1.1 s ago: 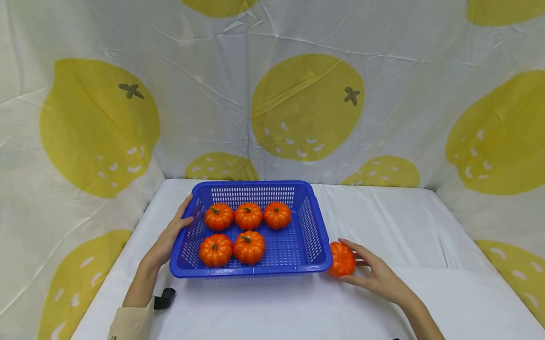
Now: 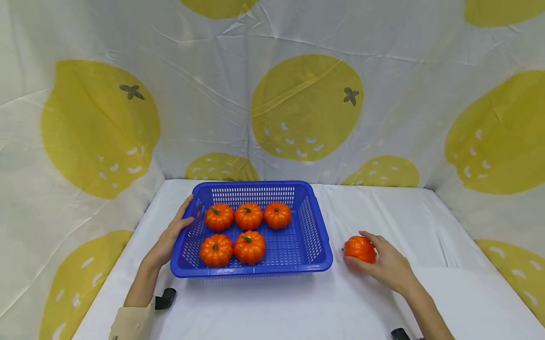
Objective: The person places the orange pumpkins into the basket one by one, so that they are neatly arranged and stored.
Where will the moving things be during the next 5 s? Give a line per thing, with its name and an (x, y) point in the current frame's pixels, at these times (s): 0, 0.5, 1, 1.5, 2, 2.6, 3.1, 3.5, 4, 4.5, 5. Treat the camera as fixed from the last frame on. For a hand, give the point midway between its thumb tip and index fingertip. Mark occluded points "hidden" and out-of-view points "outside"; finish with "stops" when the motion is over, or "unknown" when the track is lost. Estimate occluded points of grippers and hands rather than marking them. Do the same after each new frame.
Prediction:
small orange pumpkin: (359, 252) (353, 247) (350, 246) (364, 254) (361, 254) (360, 256) (361, 238) (339, 222) (294, 223) (280, 233) (279, 240)
right hand: (361, 248) (358, 243) (359, 243) (377, 255) (372, 255) (373, 255) (373, 239) (353, 222) (306, 223) (290, 231) (286, 238)

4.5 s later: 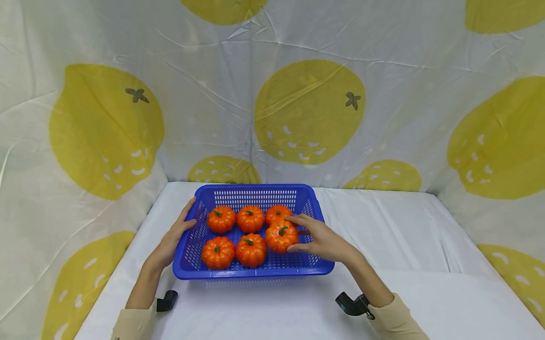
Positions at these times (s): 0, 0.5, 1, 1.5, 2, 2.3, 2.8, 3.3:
small orange pumpkin: (282, 236) (281, 243) (282, 246) (283, 245) (281, 247) stops
right hand: (291, 234) (288, 241) (287, 243) (289, 243) (288, 244) (288, 245) (291, 244) (316, 213)

